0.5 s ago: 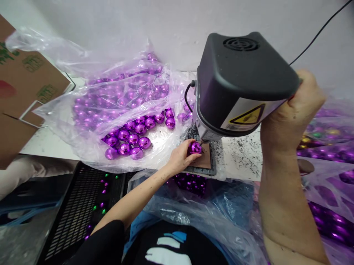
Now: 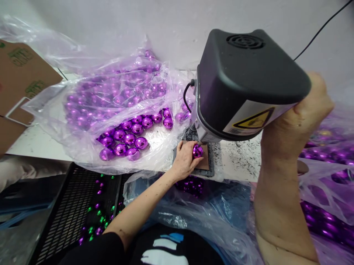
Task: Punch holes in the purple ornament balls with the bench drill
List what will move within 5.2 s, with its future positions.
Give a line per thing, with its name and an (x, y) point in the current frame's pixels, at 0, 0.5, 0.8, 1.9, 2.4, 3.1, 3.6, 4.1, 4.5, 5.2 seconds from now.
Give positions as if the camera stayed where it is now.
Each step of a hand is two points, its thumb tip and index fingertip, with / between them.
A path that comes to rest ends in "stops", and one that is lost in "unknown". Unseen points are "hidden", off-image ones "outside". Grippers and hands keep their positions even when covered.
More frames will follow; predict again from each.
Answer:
purple ornament ball: (197, 152) (197, 151) (197, 151) (197, 151) (185, 177) hidden hidden hidden hidden hidden
purple ornament ball: (142, 144) (142, 144) (142, 144) (142, 144) (142, 144) (148, 136) (174, 155) (175, 153) (177, 152) (196, 151)
drill lever with red grip: hidden (283, 153) (268, 162) (241, 161) (258, 143) (303, 96) (302, 90) (301, 93) (299, 95) (303, 92)
left hand: (201, 157)/(199, 145) (201, 157)/(199, 144) (201, 157)/(199, 145) (202, 157)/(198, 145) (194, 183)/(191, 164) (154, 140)/(152, 132) (169, 151)/(178, 149) (171, 145)/(176, 150) (182, 155)/(179, 146) (196, 158)/(199, 145)
right hand: (289, 75)/(273, 97) (259, 142)/(261, 143) (247, 152)/(246, 152) (236, 155)/(228, 156) unknown

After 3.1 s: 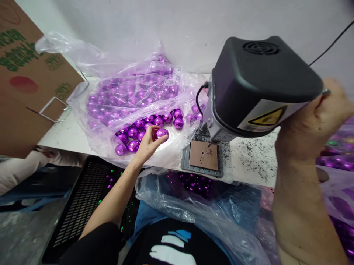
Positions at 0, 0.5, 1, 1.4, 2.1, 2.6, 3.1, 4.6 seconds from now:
purple ornament ball: (161, 134) (185, 152) (186, 152) (188, 150) (206, 151) (207, 151) (207, 151) (198, 156)
drill lever with red grip: (321, 97) (320, 92) (318, 95) (317, 97) (320, 94) (320, 93) (291, 156) (314, 96)
left hand: (167, 138)/(165, 131) (181, 148)/(189, 147) (182, 144)/(187, 149) (193, 153)/(190, 145) (206, 158)/(209, 145) (212, 155)/(209, 146) (211, 155)/(208, 147) (206, 161)/(201, 145)
right hand: (327, 78)/(293, 107) (321, 72)/(292, 100) (321, 81)/(297, 100) (322, 78)/(294, 100) (332, 74)/(293, 98) (333, 74)/(293, 100) (271, 146)/(272, 144) (310, 73)/(287, 102)

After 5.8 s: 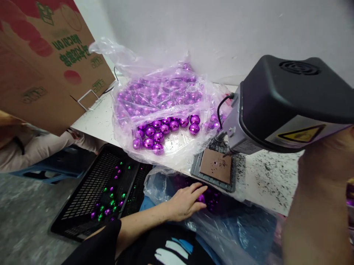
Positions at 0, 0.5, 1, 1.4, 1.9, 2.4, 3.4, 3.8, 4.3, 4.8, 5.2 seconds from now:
purple ornament ball: (158, 149) (160, 150) (188, 149) (204, 155) (218, 159) (220, 162) (221, 162) (221, 162) (222, 162) (217, 176) hidden
drill lever with red grip: hidden hidden hidden hidden hidden outside (316, 186) (304, 188) (278, 181) outside outside
left hand: (207, 211)/(212, 193) (166, 138)/(162, 136) (184, 141)/(192, 145) (208, 154)/(205, 149) (222, 167)/(221, 151) (225, 170)/(225, 156) (225, 165)/(223, 157) (226, 166)/(223, 158) (226, 166)/(224, 158) (224, 183)/(222, 168) (208, 154)/(208, 147)

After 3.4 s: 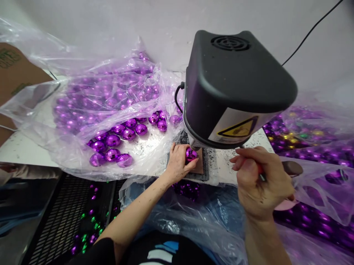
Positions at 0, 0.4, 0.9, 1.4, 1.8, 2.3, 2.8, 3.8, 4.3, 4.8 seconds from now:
purple ornament ball: (191, 154) (191, 155) (191, 155) (188, 170) hidden hidden hidden hidden hidden hidden
purple ornament ball: (162, 125) (162, 125) (162, 125) (162, 125) (162, 125) (157, 127) (179, 153) (191, 154) stops
drill lever with red grip: (259, 169) (251, 171) (234, 166) (293, 109) (290, 111) (287, 99) (283, 97) (289, 128) (258, 167) (250, 170)
left hand: (195, 157)/(192, 149) (195, 157)/(192, 150) (195, 158)/(192, 150) (195, 176)/(191, 162) (175, 151)/(174, 143) (159, 126)/(159, 123) (182, 148)/(181, 148) (195, 159)/(191, 149) stops
right hand: (239, 159)/(235, 152) (231, 158)/(233, 159) (226, 162)/(222, 162) (292, 82)/(263, 108) (281, 82)/(272, 116) (274, 72)/(261, 100) (265, 74)/(261, 98) (268, 113)/(260, 121) (237, 156)/(239, 157) (233, 160)/(231, 158)

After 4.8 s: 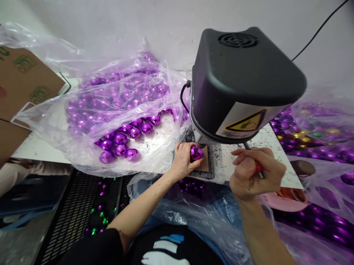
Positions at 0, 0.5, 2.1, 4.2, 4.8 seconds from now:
purple ornament ball: (132, 155) (132, 155) (133, 148) (183, 157) (181, 156)
drill lever with red grip: (258, 167) (245, 165) (299, 93) (294, 95) (295, 94)
left hand: (200, 157)/(196, 148) (201, 157)/(197, 148) (127, 140)/(138, 139) (183, 155)/(186, 152) (177, 154)/(183, 147)
right hand: (240, 157)/(238, 155) (233, 157)/(228, 156) (324, 68)/(272, 93) (295, 64)/(276, 95) (299, 67)/(272, 96)

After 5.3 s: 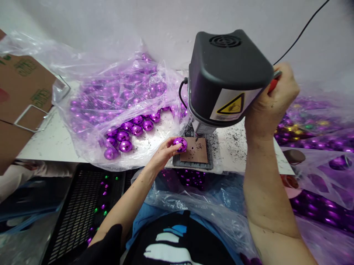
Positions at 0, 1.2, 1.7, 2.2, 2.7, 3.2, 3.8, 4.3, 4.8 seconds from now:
purple ornament ball: (180, 145) (196, 146) (196, 145) (196, 145) (196, 145) (196, 146) (181, 182) hidden hidden
purple ornament ball: (148, 126) (148, 126) (148, 126) (148, 126) (148, 126) (148, 126) (148, 126) (155, 131) (188, 145)
drill lever with red grip: (273, 84) (274, 84) (268, 133) (252, 148) (245, 149) hidden hidden hidden (275, 84)
left hand: (182, 144)/(182, 139) (201, 149)/(196, 140) (200, 150)/(196, 140) (201, 150)/(197, 139) (201, 150)/(197, 139) (201, 150)/(197, 140) (178, 158)/(176, 143) (159, 133)/(155, 126) (193, 149)/(189, 141)
right hand: (274, 63)/(257, 86) (269, 66)/(256, 84) (250, 122)/(249, 126) (238, 139)/(234, 142) (237, 141)/(231, 141) unknown

